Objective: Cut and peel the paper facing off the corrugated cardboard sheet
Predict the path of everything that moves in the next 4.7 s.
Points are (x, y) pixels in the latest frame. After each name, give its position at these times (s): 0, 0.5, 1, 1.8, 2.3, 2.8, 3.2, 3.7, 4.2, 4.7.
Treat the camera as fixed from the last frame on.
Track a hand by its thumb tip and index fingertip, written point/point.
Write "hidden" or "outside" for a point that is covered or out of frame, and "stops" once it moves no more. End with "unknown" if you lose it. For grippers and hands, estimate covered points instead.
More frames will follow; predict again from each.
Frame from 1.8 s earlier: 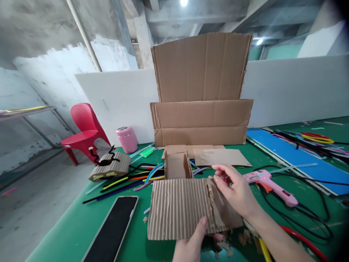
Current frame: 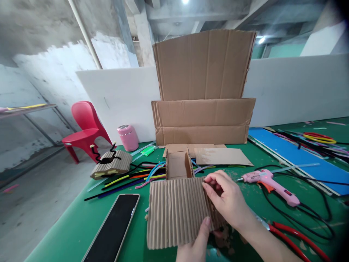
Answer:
corrugated cardboard sheet: (184, 211) (189, 207) (180, 222) (195, 201) (185, 210) (183, 211) (189, 202) (191, 199) (181, 202) (184, 202)
thin brown paper strip: hidden hidden hidden hidden hidden hidden (212, 176) (222, 169) hidden hidden
left hand: (207, 221)/(206, 218) (206, 214)/(216, 225) (208, 227)/(202, 218) (202, 208)/(204, 204) (208, 219)/(213, 222) (209, 218)/(212, 220) (206, 211)/(208, 206) (197, 207)/(202, 205) (192, 204)/(197, 198) unknown
right hand: (208, 184)/(207, 184) (218, 175)/(216, 177) (210, 185)/(210, 190) (228, 167)/(228, 175) (211, 183)/(207, 180) (213, 182)/(211, 185) (215, 177)/(214, 181) (232, 166)/(231, 172) (216, 192)/(218, 185) (214, 202)/(219, 214)

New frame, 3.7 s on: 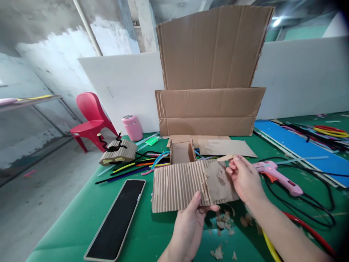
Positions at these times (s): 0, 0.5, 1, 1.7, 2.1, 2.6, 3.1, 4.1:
corrugated cardboard sheet: (194, 186) (184, 187) (187, 188) (186, 186) (188, 187) (181, 189) (181, 187) (187, 187)
left hand: (200, 192)/(205, 191) (194, 189)/(200, 184) unknown
right hand: (235, 156)/(234, 161) (218, 179)/(220, 173) (216, 189)/(220, 199) (216, 192)/(220, 194) (225, 176)/(226, 175) (212, 199)/(209, 200) (214, 197)/(215, 206) (221, 179)/(224, 187)

